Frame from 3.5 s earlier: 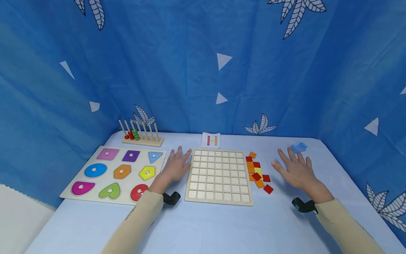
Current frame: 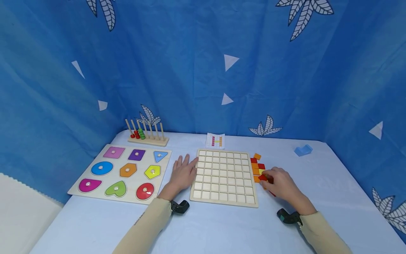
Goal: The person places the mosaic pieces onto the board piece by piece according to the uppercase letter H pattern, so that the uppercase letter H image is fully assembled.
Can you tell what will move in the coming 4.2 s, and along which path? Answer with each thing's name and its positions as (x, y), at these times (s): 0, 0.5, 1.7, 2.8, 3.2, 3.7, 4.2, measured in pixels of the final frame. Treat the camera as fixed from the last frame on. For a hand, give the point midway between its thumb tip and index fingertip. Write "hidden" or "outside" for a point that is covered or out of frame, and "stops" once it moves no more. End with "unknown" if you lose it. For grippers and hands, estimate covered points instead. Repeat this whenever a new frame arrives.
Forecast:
red square mosaic tile: (263, 177) (263, 177) (239, 164) (216, 158) stops
right hand: (262, 181) (263, 181) (238, 166) (215, 160) stops

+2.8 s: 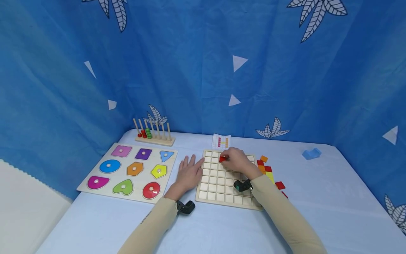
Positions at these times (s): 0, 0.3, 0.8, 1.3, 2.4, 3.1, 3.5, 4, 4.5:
right hand: (221, 161) (221, 161) (221, 162) (221, 162) (246, 160) (263, 164) (262, 163) (261, 163) (261, 166)

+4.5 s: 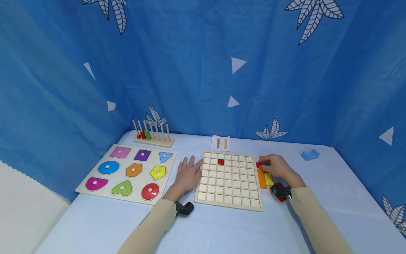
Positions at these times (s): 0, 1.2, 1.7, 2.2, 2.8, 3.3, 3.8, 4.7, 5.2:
red square mosaic tile: (259, 164) (259, 164) (259, 164) (259, 163) (252, 162) (237, 163) (226, 166) (222, 167) (221, 166)
right hand: (260, 167) (259, 166) (259, 166) (259, 166) (251, 164) (236, 165) (224, 168) (220, 170) (219, 170)

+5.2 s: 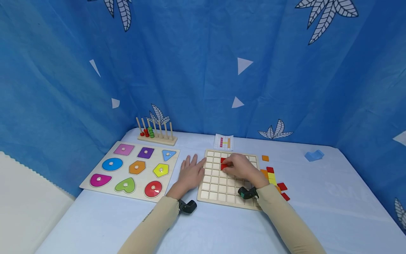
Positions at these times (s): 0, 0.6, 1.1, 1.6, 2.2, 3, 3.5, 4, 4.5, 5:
right hand: (222, 169) (222, 168) (222, 168) (222, 168) (224, 168) (264, 178) (278, 187) (281, 189) stops

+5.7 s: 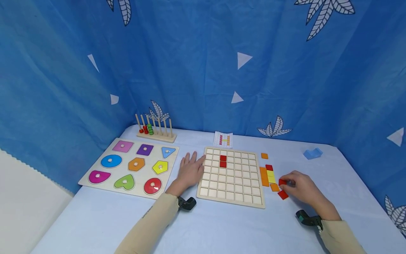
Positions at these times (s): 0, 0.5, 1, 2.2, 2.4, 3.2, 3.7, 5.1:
red square mosaic tile: (282, 182) (282, 182) (281, 180) (241, 169) (236, 167) (225, 168) (223, 170) (223, 171)
right hand: (282, 188) (282, 187) (280, 185) (239, 172) (234, 170) (223, 171) stops

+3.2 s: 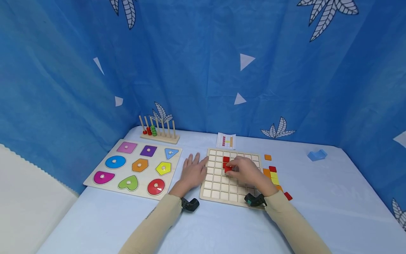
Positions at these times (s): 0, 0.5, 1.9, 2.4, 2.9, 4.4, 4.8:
right hand: (226, 172) (224, 173) (224, 174) (225, 174) (225, 174) (252, 160) (272, 162)

